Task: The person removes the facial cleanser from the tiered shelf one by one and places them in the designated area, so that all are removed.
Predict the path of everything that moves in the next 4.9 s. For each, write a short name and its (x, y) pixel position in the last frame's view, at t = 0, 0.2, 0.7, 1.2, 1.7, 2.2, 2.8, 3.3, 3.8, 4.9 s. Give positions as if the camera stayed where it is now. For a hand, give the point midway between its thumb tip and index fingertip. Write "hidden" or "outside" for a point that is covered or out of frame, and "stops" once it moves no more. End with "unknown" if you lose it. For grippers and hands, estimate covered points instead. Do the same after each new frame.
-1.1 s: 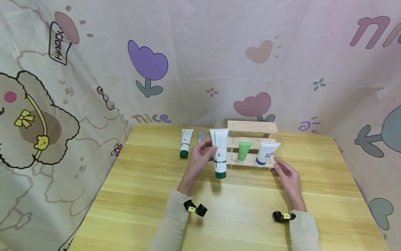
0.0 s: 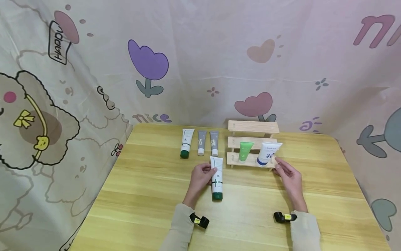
light green tube with white cap: (244, 153) (244, 153) (244, 153) (244, 153) (244, 153) (244, 153) (243, 154) (242, 154) (233, 154) (209, 164)
left hand: (211, 170) (211, 170) (208, 167) (213, 160) (233, 152) (240, 149) (241, 152) (239, 153) (229, 153) (202, 159)

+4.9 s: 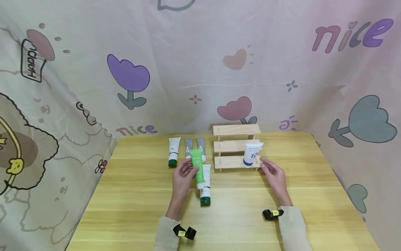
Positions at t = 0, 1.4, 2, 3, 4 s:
light green tube with white cap: (198, 169) (189, 185) stops
left hand: (191, 165) (184, 179) (182, 179) (194, 171) (235, 160)

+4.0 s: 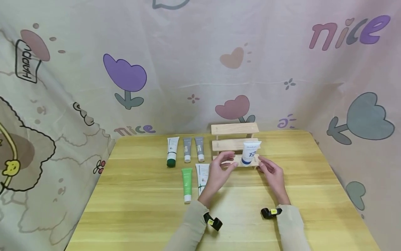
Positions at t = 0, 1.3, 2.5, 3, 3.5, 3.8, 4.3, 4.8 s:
white tube with blue band: (249, 153) (249, 155) (223, 166) (206, 175) (189, 182) (176, 185) (170, 189) (171, 190)
left hand: (233, 159) (245, 155) (217, 166) (198, 174) (180, 180) (168, 183) (162, 187) (162, 188)

